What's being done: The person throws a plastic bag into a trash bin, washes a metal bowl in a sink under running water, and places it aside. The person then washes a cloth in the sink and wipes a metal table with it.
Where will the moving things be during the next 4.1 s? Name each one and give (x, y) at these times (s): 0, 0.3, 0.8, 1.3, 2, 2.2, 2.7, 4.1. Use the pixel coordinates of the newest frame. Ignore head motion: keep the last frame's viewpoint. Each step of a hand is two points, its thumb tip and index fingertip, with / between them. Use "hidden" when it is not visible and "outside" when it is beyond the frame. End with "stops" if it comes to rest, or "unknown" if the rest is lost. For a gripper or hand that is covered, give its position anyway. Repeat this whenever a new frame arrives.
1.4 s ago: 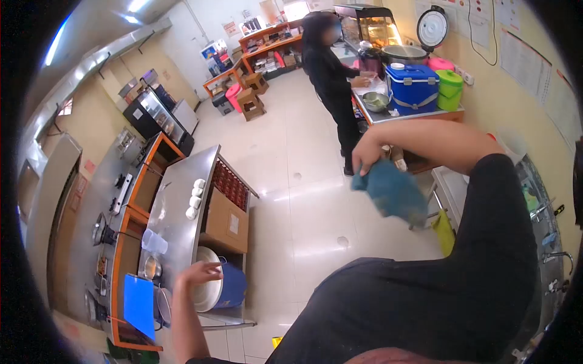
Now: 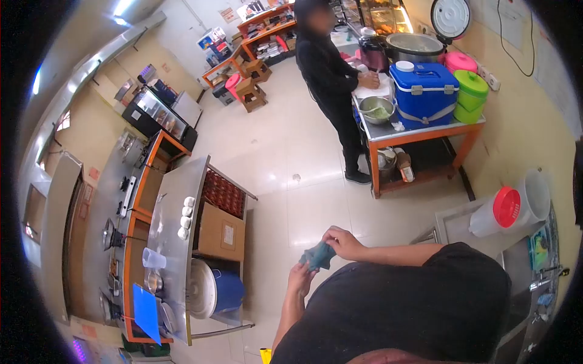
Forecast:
teal cleaning cloth: (318, 256) (304, 248) (279, 247) (241, 234) (231, 183) (205, 176) (171, 181) (191, 156)
left hand: (307, 258)/(312, 258) (291, 252)/(293, 246) (268, 240)/(272, 231) (222, 233)/(223, 230) (221, 192)/(220, 188) (204, 182)/(210, 177) (171, 168)/(174, 168) (186, 151)/(179, 155)
right hand: (329, 240)/(326, 238) (325, 243)/(322, 239) (283, 240)/(275, 224) (252, 226)/(259, 224) (235, 174)/(241, 175) (211, 186)/(210, 185) (280, 159)/(284, 162) (262, 120)/(267, 123)

